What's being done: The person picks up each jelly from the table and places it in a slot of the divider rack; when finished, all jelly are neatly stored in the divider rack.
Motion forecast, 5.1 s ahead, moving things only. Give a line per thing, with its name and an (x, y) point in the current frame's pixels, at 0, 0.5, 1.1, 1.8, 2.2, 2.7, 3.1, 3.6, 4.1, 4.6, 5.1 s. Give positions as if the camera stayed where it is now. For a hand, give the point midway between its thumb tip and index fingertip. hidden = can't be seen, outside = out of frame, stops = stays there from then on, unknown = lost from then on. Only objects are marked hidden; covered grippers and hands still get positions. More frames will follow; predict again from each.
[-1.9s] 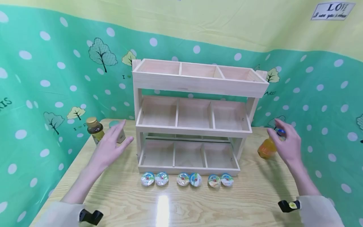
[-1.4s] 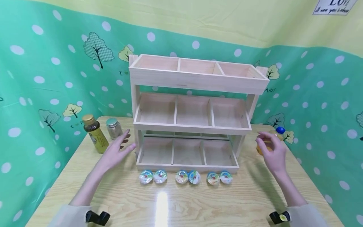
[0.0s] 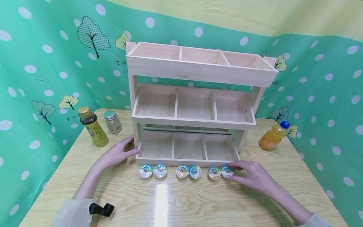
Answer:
white jelly cup with blue lid: (227, 172) (227, 173) (228, 174) (230, 172) (227, 160) (214, 151) (200, 146) (176, 139) (161, 137) (151, 141) (150, 142)
right hand: (228, 174) (226, 175) (224, 176) (226, 175) (224, 163) (210, 154) (195, 149) (171, 141) (156, 139) (145, 142) (144, 144)

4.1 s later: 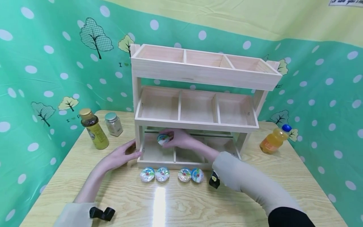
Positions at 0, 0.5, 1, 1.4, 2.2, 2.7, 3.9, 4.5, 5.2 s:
white jelly cup with blue lid: (163, 139) (153, 143) stops
right hand: (158, 142) (147, 145) (145, 146) (146, 146) (160, 144) (180, 148) (214, 174) (217, 177) (213, 179)

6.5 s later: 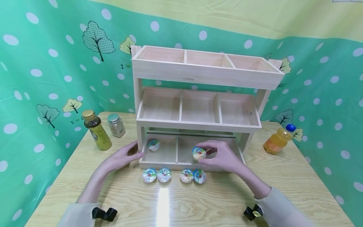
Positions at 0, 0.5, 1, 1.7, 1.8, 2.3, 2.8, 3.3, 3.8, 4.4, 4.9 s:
yellow jelly cup: (199, 153) (176, 150) (166, 151) stops
right hand: (195, 156) (172, 151) (161, 153) (160, 154) (160, 155) (160, 156) (159, 155) (163, 151) (178, 154) (193, 170) (205, 178)

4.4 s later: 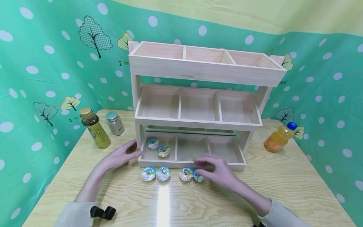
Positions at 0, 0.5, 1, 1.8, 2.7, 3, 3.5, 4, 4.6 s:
jelly cup with blue lid: (199, 175) (199, 175) (199, 175) (199, 174) (204, 173) (205, 165) (200, 151) (193, 147) (186, 151)
right hand: (193, 169) (204, 176) (202, 178) (197, 178) (203, 176) (204, 168) (199, 154) (191, 149) (185, 152)

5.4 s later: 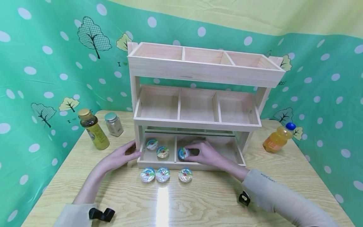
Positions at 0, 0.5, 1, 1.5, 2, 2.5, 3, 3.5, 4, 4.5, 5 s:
yellow jelly cup: (185, 175) (185, 175) (185, 175) (185, 175) (185, 175) (185, 176) (186, 176) (188, 175) (197, 168) (203, 152) (200, 146)
right hand: (183, 156) (183, 155) (185, 155) (182, 174) (180, 179) (180, 180) (180, 180) (182, 180) (191, 172) (198, 154) (195, 148)

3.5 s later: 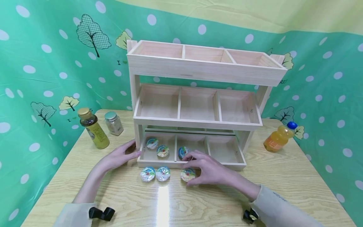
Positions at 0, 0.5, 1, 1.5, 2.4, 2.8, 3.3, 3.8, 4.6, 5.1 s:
yellow jelly cup: (188, 175) (197, 167) (203, 151) (201, 145) (196, 147) stops
right hand: (182, 180) (192, 171) (198, 154) (195, 147) (192, 149) (191, 147) (187, 146) (166, 160) (155, 178) (155, 179)

